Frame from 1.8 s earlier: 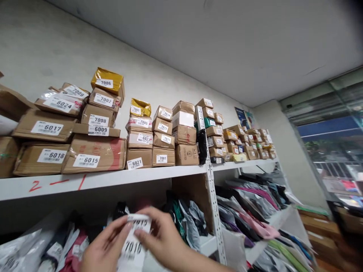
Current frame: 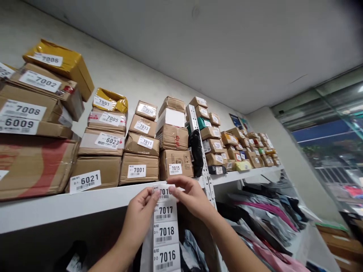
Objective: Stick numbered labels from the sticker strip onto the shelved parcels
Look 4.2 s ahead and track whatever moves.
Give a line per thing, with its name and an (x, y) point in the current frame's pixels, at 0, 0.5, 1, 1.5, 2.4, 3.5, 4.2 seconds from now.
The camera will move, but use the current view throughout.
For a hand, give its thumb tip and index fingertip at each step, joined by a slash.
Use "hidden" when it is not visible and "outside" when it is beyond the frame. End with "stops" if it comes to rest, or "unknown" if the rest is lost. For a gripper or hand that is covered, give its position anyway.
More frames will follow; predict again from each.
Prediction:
strip of numbered stickers: (166, 229) (166, 220) (169, 215) (162, 213) (169, 196) (156, 230) (161, 237)
white label 7016: (164, 193) (159, 175) (176, 138) stops
white label 7017: (164, 212) (163, 189) (168, 178) (163, 173) (171, 117) stops
white label 7018: (166, 233) (165, 208) (168, 198) (163, 189) (163, 156) (154, 195) (159, 196)
white label 7016: (167, 258) (167, 230) (170, 218) (163, 210) (166, 171) (155, 217) (160, 219)
white label 7019: outside (170, 255) (171, 242) (163, 232) (168, 188) (157, 242) (162, 243)
white label 7020: hidden hidden hidden hidden (170, 207) (158, 270) (163, 271)
left hand: (162, 189)/(163, 194) (167, 175)/(162, 178) (167, 177)/(166, 170) (162, 164)/(161, 166) (155, 160)/(155, 164) (150, 176)/(156, 179) (161, 193)/(153, 196)
right hand: (169, 183)/(168, 179) (166, 167)/(165, 168) (176, 139)/(180, 128) (163, 169)/(164, 167) (176, 117)/(174, 115) (157, 182)/(158, 175) (163, 186)/(166, 183)

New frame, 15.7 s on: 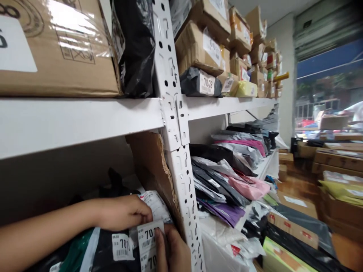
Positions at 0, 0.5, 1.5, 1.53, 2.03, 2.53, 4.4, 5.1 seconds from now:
strip of numbered stickers: hidden (149, 258) outside outside outside outside hidden outside
white label 7016: hidden (151, 229) (149, 226) (148, 226) (151, 231) (160, 225) (157, 222) (157, 222)
white label 7019: hidden (148, 254) (146, 261) (146, 261) (149, 268) hidden hidden outside
left hand: (141, 223)/(145, 233) (151, 225)/(146, 224) (152, 217)/(146, 223) (152, 217)/(146, 223) (153, 222)/(148, 225) (152, 225)/(151, 222) unknown

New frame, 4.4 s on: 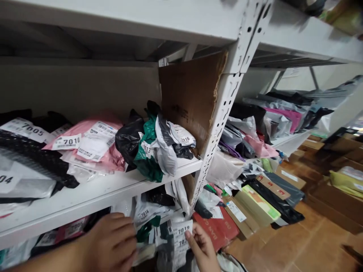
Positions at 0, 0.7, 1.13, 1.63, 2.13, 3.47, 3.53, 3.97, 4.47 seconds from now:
strip of numbered stickers: (181, 246) (151, 225) (160, 222) (170, 219) (154, 224) (159, 242) (159, 243) (168, 231) (158, 214)
white label 7019: (183, 230) (156, 198) (164, 198) (172, 198) (156, 203) (157, 201) (157, 201) (158, 198) (158, 198)
white label 7020: (181, 244) (155, 206) (155, 209) (154, 213) (154, 216) (158, 241) (158, 242) (167, 219) (157, 195)
white label 7021: hidden (152, 217) (153, 220) (154, 223) (155, 226) hidden hidden (167, 229) hidden
white label 7022: hidden (148, 227) (151, 230) (154, 233) (156, 236) hidden hidden (169, 237) hidden
right hand: (188, 230)/(185, 234) (163, 197)/(163, 198) unknown

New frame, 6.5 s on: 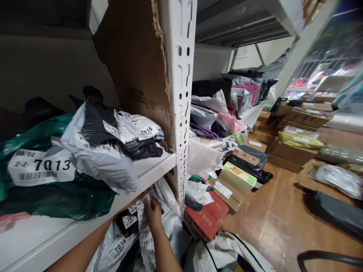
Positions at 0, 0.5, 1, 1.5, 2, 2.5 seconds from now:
strip of numbered stickers: (145, 229) (145, 232) (154, 237) (152, 226) stops
white label 7022: (145, 233) (148, 229) (150, 225) (153, 216) (154, 213) (153, 208)
right hand: (145, 198)/(143, 202) (144, 202)/(144, 210) (158, 217)/(157, 218) (160, 200)/(157, 197) (158, 200)/(154, 202) (159, 196)/(157, 206)

